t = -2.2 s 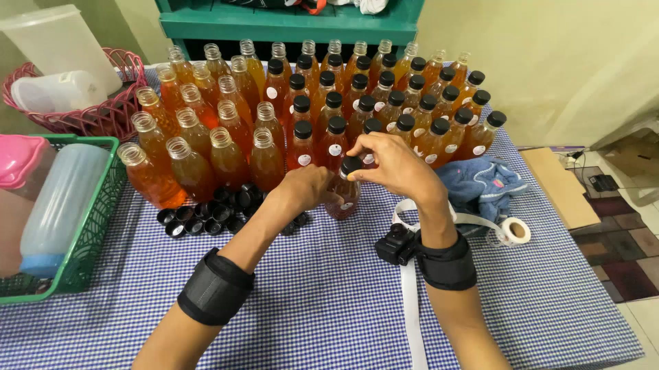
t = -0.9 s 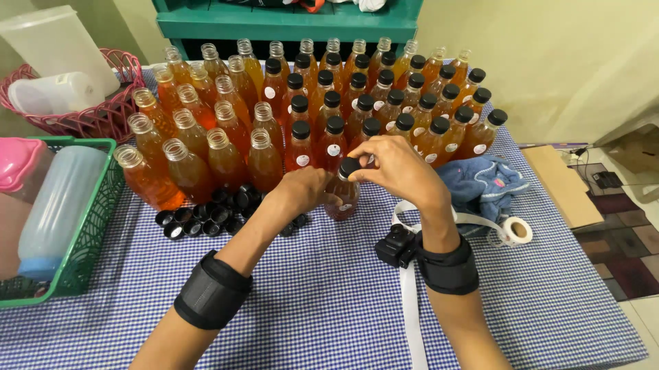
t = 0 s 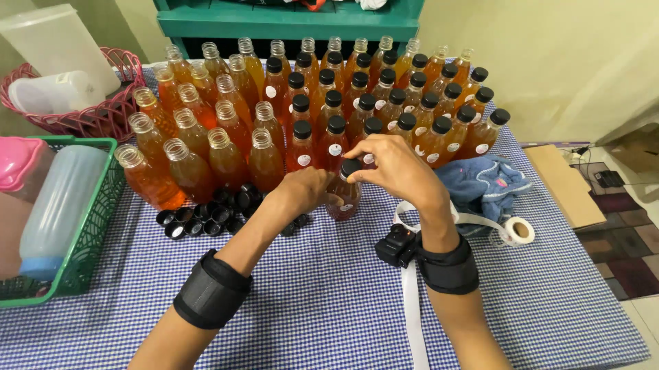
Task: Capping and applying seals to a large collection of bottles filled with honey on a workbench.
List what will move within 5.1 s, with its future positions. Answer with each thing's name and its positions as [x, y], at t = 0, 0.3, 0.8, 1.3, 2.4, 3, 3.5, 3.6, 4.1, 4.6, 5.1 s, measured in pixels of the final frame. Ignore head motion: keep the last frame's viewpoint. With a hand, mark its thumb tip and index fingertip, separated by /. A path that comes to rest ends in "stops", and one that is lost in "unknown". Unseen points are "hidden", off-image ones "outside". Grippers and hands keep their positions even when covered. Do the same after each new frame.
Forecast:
blue cloth: [482, 188] [482, 188] [482, 188] [482, 188] [482, 188] [482, 188] [482, 188] [482, 188] [482, 188] [483, 184] [468, 187]
left hand: [339, 206]/[335, 186] [340, 204]/[335, 185] [337, 206]/[334, 186] [337, 208]/[333, 188] [339, 203]/[327, 189] [338, 202]/[328, 186] [338, 204]/[331, 187] [338, 206]/[329, 185] [354, 190]/[348, 152] [345, 184]/[344, 174] [339, 186]/[343, 176]
right hand: [349, 179]/[349, 155] [348, 180]/[353, 158] [343, 179]/[364, 162] [353, 186]/[343, 159] [351, 185]/[353, 161] [350, 184]/[351, 162] [352, 187]/[359, 169] [360, 184]/[365, 157] [421, 193]/[417, 180] [412, 199]/[416, 196] [402, 172]/[403, 163]

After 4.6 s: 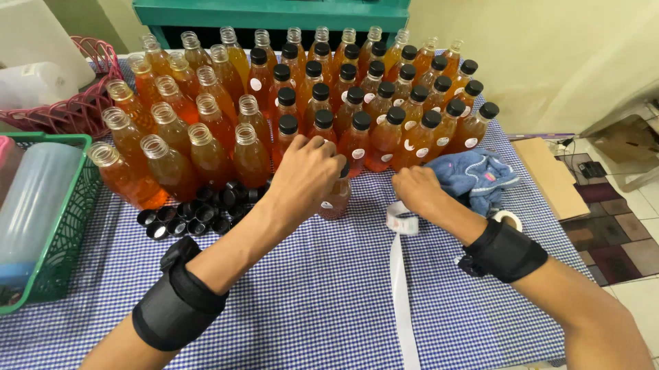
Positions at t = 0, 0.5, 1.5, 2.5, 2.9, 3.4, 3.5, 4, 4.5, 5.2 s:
blue cloth: [470, 179] [456, 183] [423, 191] [419, 190] [428, 190] [425, 193] [426, 194] [420, 191] [398, 202] [398, 202]
left hand: [331, 180]/[330, 171] [325, 182]/[329, 172] [331, 177]/[336, 165] [335, 177]/[338, 161] [344, 194]/[339, 164] [333, 181]/[338, 161] [333, 170]/[338, 161] [333, 170]/[339, 164] [334, 172]/[338, 162] [320, 172]/[317, 152]
right hand: [399, 194]/[403, 191] [389, 167]/[390, 158] [362, 204]/[362, 196] [357, 208]/[359, 198] [363, 193]/[366, 183] [366, 194]/[369, 186] [363, 192]/[372, 186] [366, 205]/[361, 202] [373, 185]/[374, 165] [338, 180]/[335, 147]

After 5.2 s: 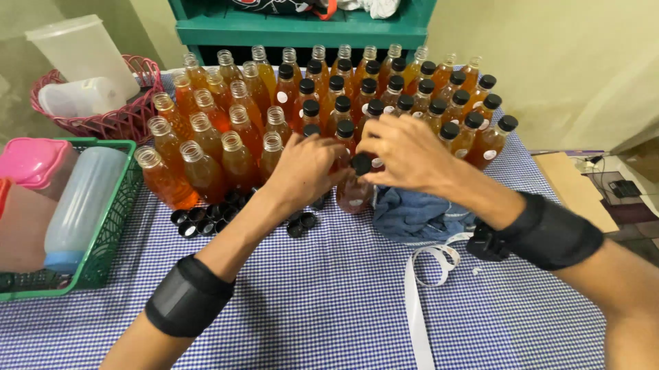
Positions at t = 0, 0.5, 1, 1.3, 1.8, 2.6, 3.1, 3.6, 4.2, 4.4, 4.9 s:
honey bottle with black cap: [355, 189] [291, 77] [264, 64] [260, 86] [270, 98] [276, 113] stops
uncapped honey bottle: [278, 126] [278, 126] [278, 126] [278, 126] [278, 126] [278, 126] [278, 126] [276, 105] [320, 134] [340, 183] [348, 200]
left hand: [347, 175]/[345, 157] [280, 42]/[271, 17] [219, 27]/[246, 3] [230, 57]/[251, 39] [255, 95]/[248, 79] [254, 114]/[247, 98] [265, 120]/[257, 107] [259, 90]/[254, 77] [304, 107]/[300, 89] [329, 165]/[329, 148] [344, 184]/[340, 168]
right hand: [363, 183]/[362, 153] [309, 50]/[312, 21] [283, 28]/[280, 9] [275, 50]/[266, 34] [281, 85]/[284, 65] [281, 97]/[275, 82] [288, 119]/[279, 99] [276, 80]/[276, 66] [321, 112]/[329, 80] [342, 173]/[352, 141] [355, 189]/[361, 165]

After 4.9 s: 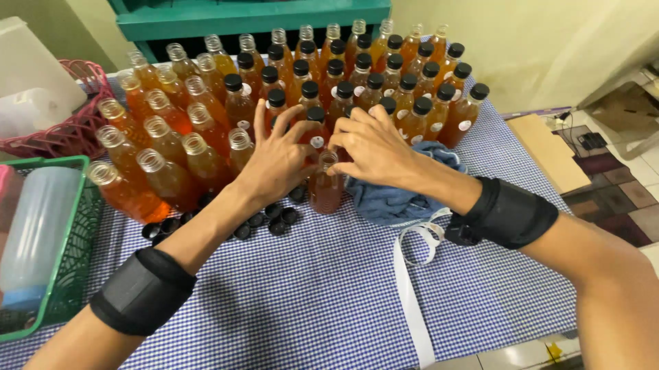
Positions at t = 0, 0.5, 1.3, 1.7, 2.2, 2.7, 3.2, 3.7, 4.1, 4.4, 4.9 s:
sticker roll with trailing white strip: hidden hidden [522, 196] [513, 194] [504, 188] [511, 160] [499, 144] [491, 139] stops
left hand: [319, 171]/[313, 155] [330, 179]/[318, 150] [422, 232]/[408, 215] [426, 226]/[414, 216] [424, 225]/[416, 216] [460, 228]/[446, 207] [497, 150]/[495, 136] [486, 157]/[480, 146] [463, 207]/[463, 193] [413, 241]/[402, 223] [385, 245]/[384, 233]
right hand: [331, 176]/[334, 149] [381, 185]/[379, 159] [508, 211]/[505, 181] [511, 210]/[504, 184] [508, 204]/[499, 179] [513, 177]/[505, 151] [501, 160]/[504, 137] [495, 156]/[491, 131] [488, 186]/[485, 170] [454, 225]/[442, 210] [476, 220]/[470, 210]

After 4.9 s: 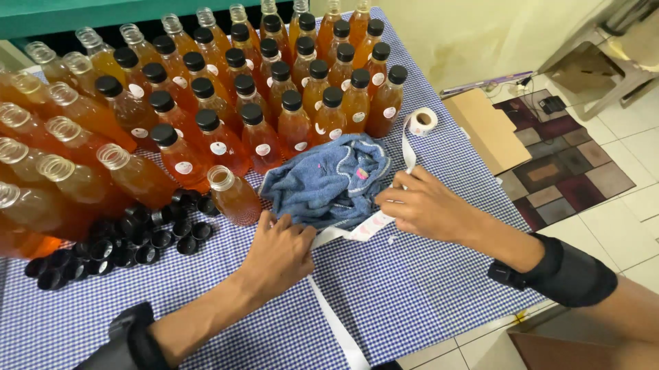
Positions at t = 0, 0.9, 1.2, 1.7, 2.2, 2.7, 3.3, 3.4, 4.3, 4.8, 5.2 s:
left hand: [304, 255]/[303, 242] [315, 274]/[326, 263] [347, 267]/[322, 230] [325, 270]/[328, 254] [354, 303]/[345, 283] [368, 244]/[366, 237] [361, 218]/[364, 212] [353, 206]/[356, 199] [338, 185]/[340, 180] [331, 250]/[328, 239] [323, 248]/[324, 240]
right hand: [396, 222]/[388, 212] [417, 200]/[420, 200] [415, 206]/[418, 203] [414, 196]/[420, 189] [397, 187]/[401, 182] [397, 188]/[402, 180] [378, 276]/[373, 255] [379, 289]/[371, 269] [372, 270]/[371, 222] [347, 245]/[341, 233] [337, 243]/[335, 224]

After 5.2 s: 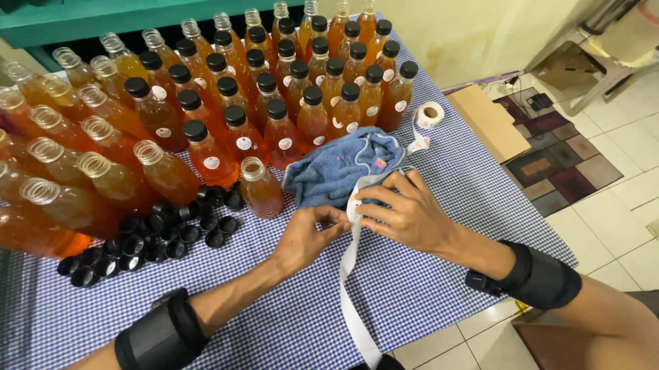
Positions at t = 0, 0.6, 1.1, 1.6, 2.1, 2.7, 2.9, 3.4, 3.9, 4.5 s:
small round white sticker: hidden [359, 222] [367, 221] [387, 215] [302, 208] [259, 213] [232, 203] [217, 212] [235, 214] [262, 214]
left hand: [350, 231]/[349, 225] [356, 232]/[354, 226] [356, 238]/[356, 229] [346, 236]/[346, 221] [295, 207]/[292, 220] [258, 208]/[256, 211] [238, 206]/[233, 200] [216, 218]/[206, 195] [236, 214]/[222, 199] [265, 213]/[251, 192]
right hand: [364, 224]/[361, 207] [367, 233]/[368, 221] [371, 226]/[378, 220] [384, 217]/[393, 209] [316, 209]/[324, 211] [264, 224]/[268, 219] [234, 223]/[241, 212] [198, 188]/[197, 170] [249, 199]/[253, 186] [269, 213]/[270, 194]

